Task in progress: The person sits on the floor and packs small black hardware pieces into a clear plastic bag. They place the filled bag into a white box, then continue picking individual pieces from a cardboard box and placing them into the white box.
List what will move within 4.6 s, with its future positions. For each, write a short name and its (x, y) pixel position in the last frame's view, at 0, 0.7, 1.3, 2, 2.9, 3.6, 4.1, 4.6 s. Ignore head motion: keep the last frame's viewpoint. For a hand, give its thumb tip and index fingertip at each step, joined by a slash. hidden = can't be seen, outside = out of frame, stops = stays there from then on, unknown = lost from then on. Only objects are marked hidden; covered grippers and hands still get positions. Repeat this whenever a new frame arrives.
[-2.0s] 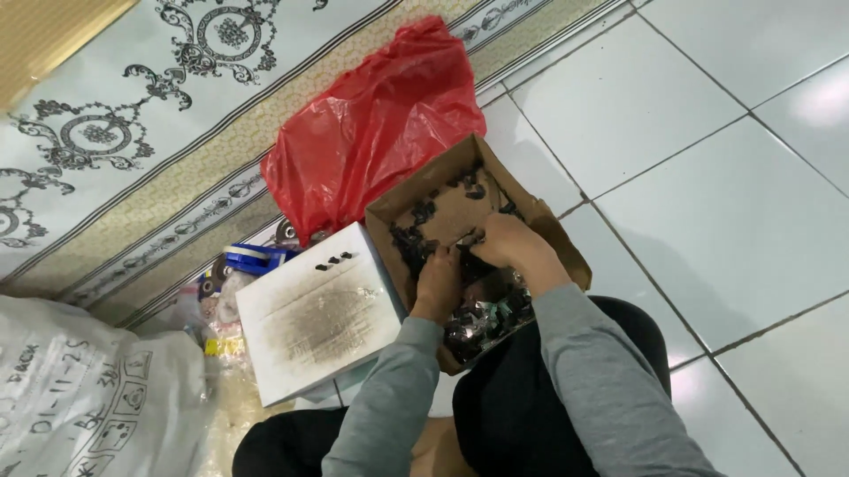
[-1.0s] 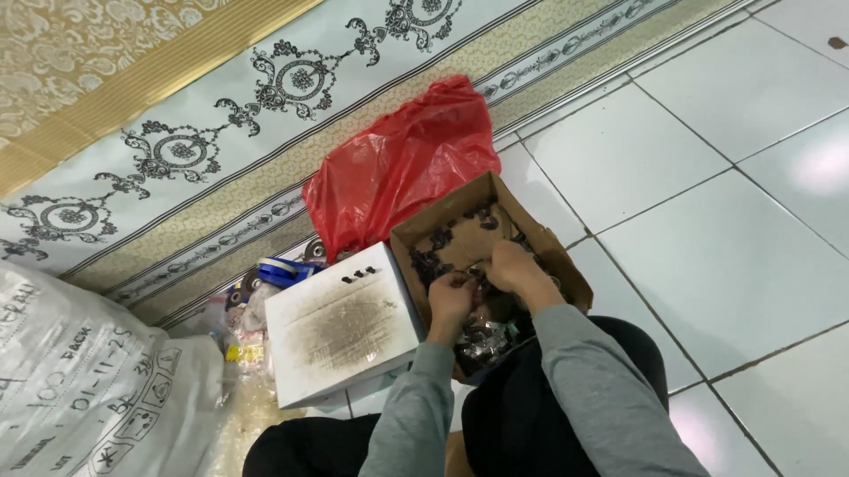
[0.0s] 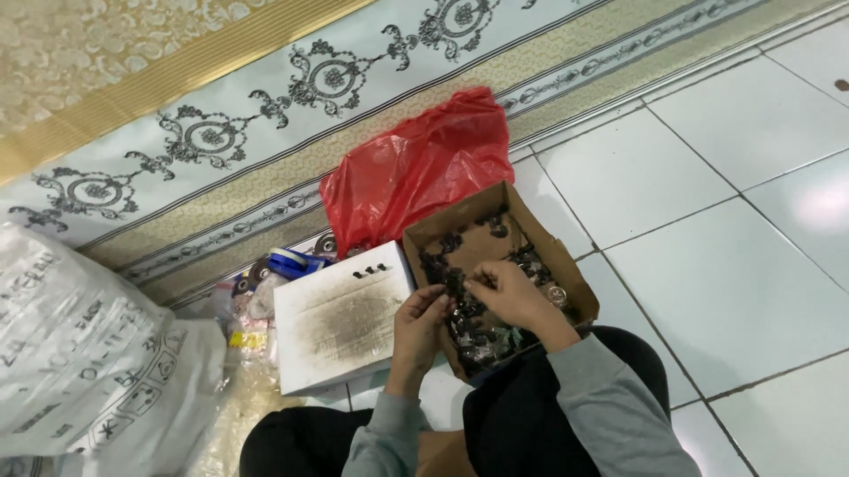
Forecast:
small black hardware piece: (463, 282) (434, 315) (427, 314) (411, 316) (345, 277) stops
left hand: (446, 298)/(443, 288) (435, 317)/(435, 308) (429, 319)/(430, 308) (417, 321)/(419, 312) (361, 327)/(368, 314) (349, 321)/(359, 309) (392, 326)/(397, 313) (480, 291)/(485, 281)
right hand: (469, 283)/(468, 291) (442, 313)/(441, 316) (437, 313)/(432, 315) (421, 319)/(419, 319) (358, 274)/(358, 269) (364, 269)/(358, 258) (505, 287)/(517, 279) (522, 286)/(522, 276)

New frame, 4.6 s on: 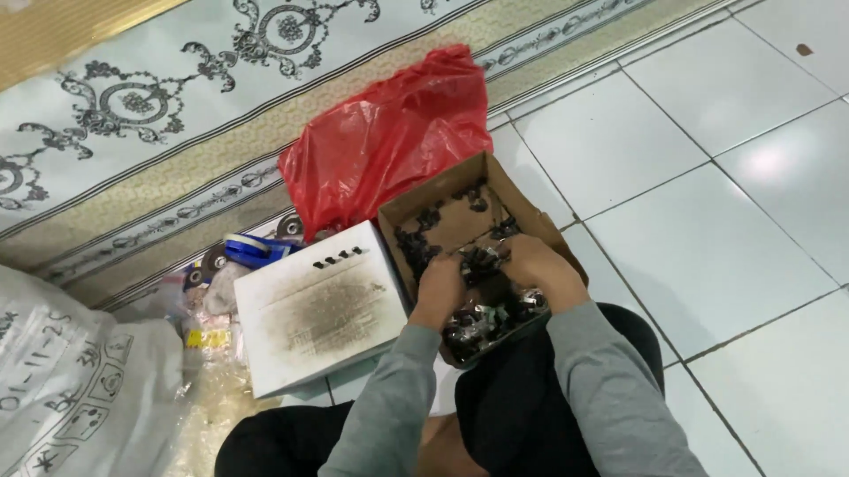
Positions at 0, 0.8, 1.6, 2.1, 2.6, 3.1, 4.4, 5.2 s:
small black hardware piece: hidden hidden hidden hidden (493, 246) (495, 247) (458, 273) (443, 288)
left hand: (458, 276)/(463, 265) (471, 274)/(465, 266) (495, 248)/(496, 243) (483, 255)/(486, 235) (489, 251)/(481, 242) (495, 253)/(491, 253) (450, 276)/(448, 268) (443, 295)/(439, 283)
right hand: (502, 269)/(500, 258) (508, 250)/(510, 244) (537, 253)/(531, 242) (511, 246)/(513, 240) (502, 248)/(502, 246) (504, 249)/(503, 245) (462, 270)/(465, 277) (449, 289)/(449, 289)

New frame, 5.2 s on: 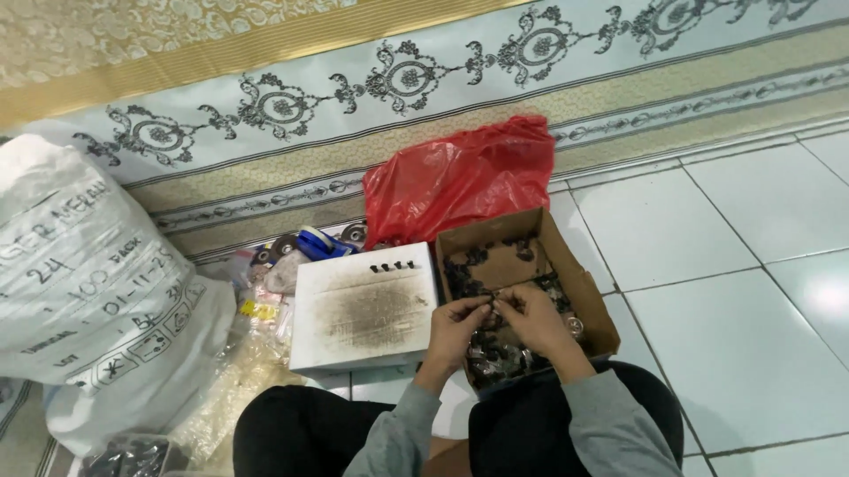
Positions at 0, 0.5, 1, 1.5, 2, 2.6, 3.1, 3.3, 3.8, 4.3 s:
small black hardware piece: (492, 301) (462, 298) (392, 307) (357, 272) (370, 273) (371, 271) (362, 276) stops
left hand: (491, 307)/(488, 297) (461, 306)/(462, 298) (391, 310)/(397, 302) (360, 321)/(350, 300) (357, 309)/(349, 293) (362, 306)/(360, 293) (369, 300)/(368, 287) (387, 307)/(390, 293) (472, 334)/(476, 327) (518, 283)/(516, 269)
right hand: (497, 302)/(497, 304) (471, 302)/(468, 304) (402, 309)/(402, 313) (366, 269)/(364, 266) (378, 272)/(378, 269) (382, 274)/(376, 269) (402, 263)/(399, 259) (465, 276)/(465, 271) (525, 316)/(528, 307) (561, 299)/(560, 296)

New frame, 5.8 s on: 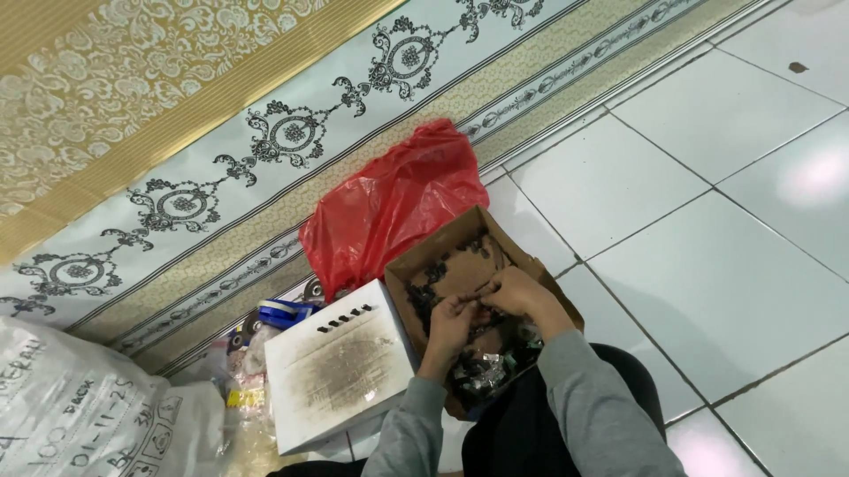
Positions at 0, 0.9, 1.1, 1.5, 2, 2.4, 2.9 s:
small black hardware piece: (480, 294) (468, 295) (452, 319) (385, 430) outside outside (356, 471)
left hand: (478, 302)/(480, 297) (451, 308)/(453, 302) (425, 346)/(428, 335) (359, 461)/(364, 442) outside outside outside/(348, 464)
right hand: (480, 298)/(489, 299) (474, 291)/(482, 301) (454, 314)/(460, 327) (389, 430)/(391, 432) outside outside (364, 469)/(365, 467)

